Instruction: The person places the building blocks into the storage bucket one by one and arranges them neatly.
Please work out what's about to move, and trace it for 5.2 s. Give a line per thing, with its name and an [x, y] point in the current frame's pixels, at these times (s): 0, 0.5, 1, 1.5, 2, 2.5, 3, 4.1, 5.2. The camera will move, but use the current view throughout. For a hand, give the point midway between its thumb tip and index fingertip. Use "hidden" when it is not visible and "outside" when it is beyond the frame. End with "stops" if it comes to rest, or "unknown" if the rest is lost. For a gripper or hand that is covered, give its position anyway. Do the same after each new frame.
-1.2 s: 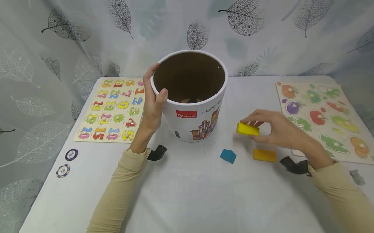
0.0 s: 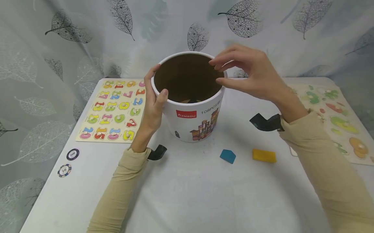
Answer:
orange-yellow wooden block: [264, 156] [264, 156] [264, 154] [257, 137] [207, 68] [200, 78] hidden hidden hidden
right hand: [219, 74] [253, 130] [262, 157] [256, 139] [210, 70] [202, 70] [223, 101] [232, 159] [211, 77]

